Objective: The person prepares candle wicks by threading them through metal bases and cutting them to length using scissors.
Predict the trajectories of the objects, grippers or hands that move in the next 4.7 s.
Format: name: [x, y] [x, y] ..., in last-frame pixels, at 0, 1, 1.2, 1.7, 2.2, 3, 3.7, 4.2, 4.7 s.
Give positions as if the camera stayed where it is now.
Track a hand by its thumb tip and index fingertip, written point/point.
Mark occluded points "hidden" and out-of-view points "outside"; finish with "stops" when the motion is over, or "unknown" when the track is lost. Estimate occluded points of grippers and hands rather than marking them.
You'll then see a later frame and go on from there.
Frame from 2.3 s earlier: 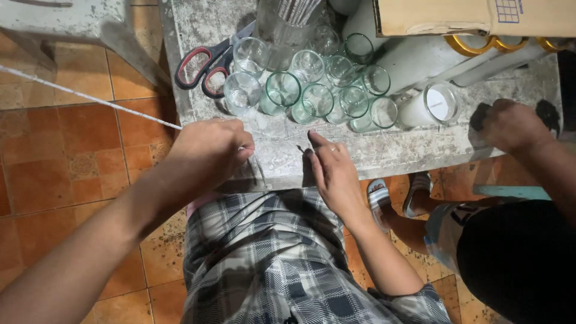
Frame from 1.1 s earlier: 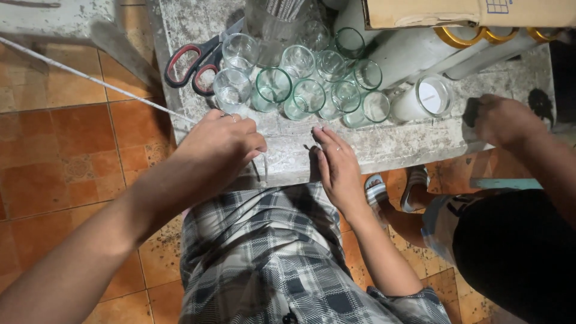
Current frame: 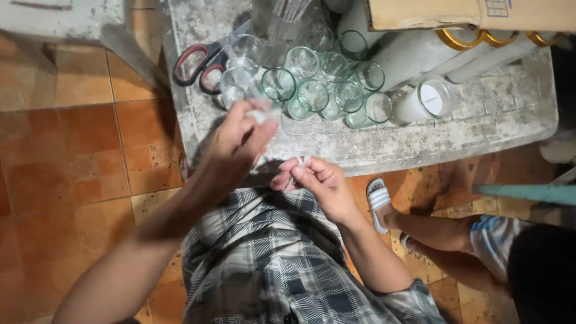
long white wick string: [256, 103] [301, 118] [310, 122] [301, 128] [289, 188] [290, 188] [282, 176] [297, 134] [290, 136]
short white wick piece: [301, 164] [306, 155] [305, 156] [304, 155] [296, 190] [295, 189] [290, 173] [302, 155] [296, 159]
left hand: [277, 123]/[270, 112] [301, 186]/[301, 153] [298, 185]/[302, 155] [299, 188]/[303, 165] [290, 164]/[280, 184] [286, 156]/[258, 169] [277, 186]/[266, 165] [308, 200]/[296, 163] [293, 181]/[291, 165]
right hand: [294, 167]/[282, 164] [299, 166]/[286, 172] [299, 167]/[281, 172] [298, 172]/[281, 179] [292, 203]/[277, 212] [291, 201]/[276, 214] [289, 182]/[264, 171] [297, 165]/[283, 168] [291, 169]/[280, 176]

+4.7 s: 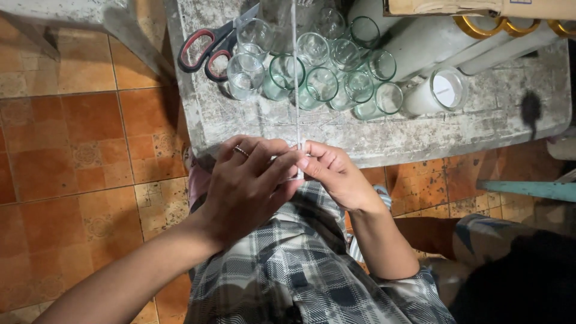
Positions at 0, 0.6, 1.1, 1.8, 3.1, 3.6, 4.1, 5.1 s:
long white wick string: [298, 126] [293, 122] [288, 180] [292, 179] [303, 123] [302, 118] [305, 144] [295, 156]
short white wick piece: [303, 149] [302, 162] [293, 182] hidden [306, 143] [306, 141] [303, 145] [298, 154]
left hand: [300, 172]/[299, 155] [305, 169]/[296, 132] [279, 158]/[263, 177] [283, 147]/[280, 158] [301, 166]/[290, 163] [296, 160]/[290, 158] [316, 151]/[296, 129] [295, 138]/[281, 139]
right hand: [298, 160]/[287, 167] [298, 176]/[293, 188] [293, 198]/[279, 205] [288, 170]/[274, 177] [302, 151]/[289, 152] [304, 145]/[299, 155] [300, 151]/[292, 163] [293, 161]/[281, 169]

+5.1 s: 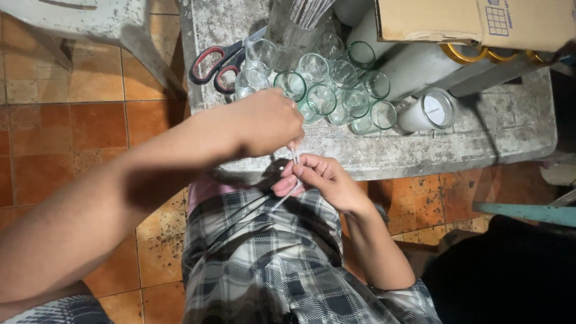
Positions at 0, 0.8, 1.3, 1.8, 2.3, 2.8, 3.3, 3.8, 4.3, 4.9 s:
long white wick string: [295, 162] [301, 149] [303, 181] [297, 146] [299, 147] [331, 158] [371, 170] [395, 164] [393, 156] [342, 127]
short white wick piece: [299, 160] [316, 147] hidden hidden hidden hidden hidden hidden hidden hidden
left hand: [296, 145]/[283, 146] [285, 112]/[283, 97] [308, 138]/[313, 126] [303, 125]/[301, 117] [305, 128]/[304, 120] [335, 149]/[333, 132] [379, 160]/[387, 143] [395, 157]/[404, 148] [398, 147]/[402, 131] [331, 174]/[322, 154]
right hand: [293, 167]/[282, 174] [312, 146]/[299, 151] [304, 170]/[292, 176] [297, 176]/[284, 179] [297, 174]/[282, 177] [334, 154]/[319, 147] [369, 165]/[365, 146] [391, 167]/[383, 149] [391, 161]/[374, 152] [335, 141]/[319, 136]

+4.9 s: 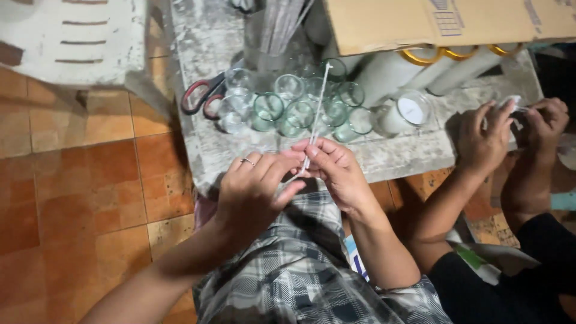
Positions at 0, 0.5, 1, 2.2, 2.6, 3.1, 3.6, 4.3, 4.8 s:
long white wick string: [313, 135] [296, 142] [297, 145] [287, 189] [288, 185] [276, 176] [248, 174] [269, 181] [272, 180]
short white wick piece: hidden hidden hidden [290, 189] [291, 189] hidden hidden [326, 154] [326, 154]
left hand: [307, 181]/[296, 163] [276, 167]/[282, 169] [291, 178]/[286, 171] [281, 178]/[278, 183] [290, 161]/[264, 176] [243, 158]/[242, 148] [234, 159]/[232, 150] [266, 151]/[263, 147] [267, 149]/[270, 133]
right hand: [309, 149]/[295, 147] [292, 152]/[276, 147] [295, 157]/[283, 159] [291, 202]/[277, 207] [284, 181]/[271, 186] [284, 173]/[271, 170] [312, 163]/[311, 152] [273, 197]/[266, 186] [274, 198]/[268, 189]

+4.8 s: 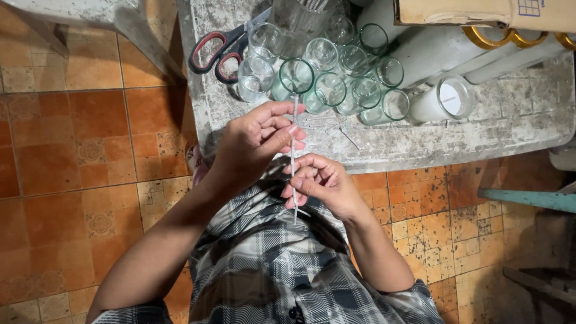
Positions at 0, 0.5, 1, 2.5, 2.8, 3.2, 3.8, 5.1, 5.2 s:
long white wick string: [293, 162] [297, 164] [294, 171] [280, 134] [285, 127] [264, 149] [256, 147] [315, 178] [329, 173]
red and black scissors: [228, 45] [228, 45] [228, 45] [163, 244] [185, 249] [230, 181] [227, 168] [239, 122] [246, 122]
left hand: [295, 127]/[299, 109] [298, 144]/[304, 128] [295, 148]/[298, 133] [177, 258]/[188, 258] [181, 269]/[182, 271] [236, 205]/[234, 196] [214, 199]/[218, 195] [268, 159]/[269, 146] [276, 160]/[274, 142]
right hand: [292, 181]/[286, 170] [296, 178]/[292, 169] [296, 185]/[285, 177] [282, 138]/[284, 139] [283, 128]/[290, 130] [259, 153]/[266, 152] [257, 153]/[260, 153] [305, 182]/[300, 178] [321, 172]/[315, 170]

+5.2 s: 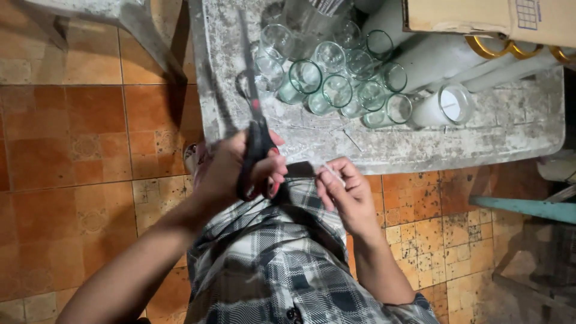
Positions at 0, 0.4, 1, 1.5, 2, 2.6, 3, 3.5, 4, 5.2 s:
long white wick string: [334, 175] [359, 180] [360, 181] [355, 165] [369, 165] [312, 185] [331, 154] [317, 155] [316, 153] [332, 156]
red and black scissors: [256, 121] [257, 166] [285, 177] [281, 161] [279, 157] [294, 159] [281, 151] [275, 180] [280, 158] [286, 148]
left hand: [284, 160]/[282, 142] [275, 189]/[269, 154] [280, 212]/[286, 210] [270, 189]/[275, 193] [273, 180]/[275, 185] [302, 181]/[304, 164] [298, 181]/[294, 156] [269, 205]/[267, 201] [276, 181]/[273, 183] [294, 175]/[294, 151]
right hand: [326, 173]/[321, 171] [340, 156]/[328, 158] [321, 157]/[315, 163] [322, 146]/[314, 156] [340, 144]/[327, 150] [300, 192]/[303, 187] [337, 159]/[328, 159] [318, 162]/[314, 162] [315, 160]/[312, 159] [333, 162]/[331, 157]

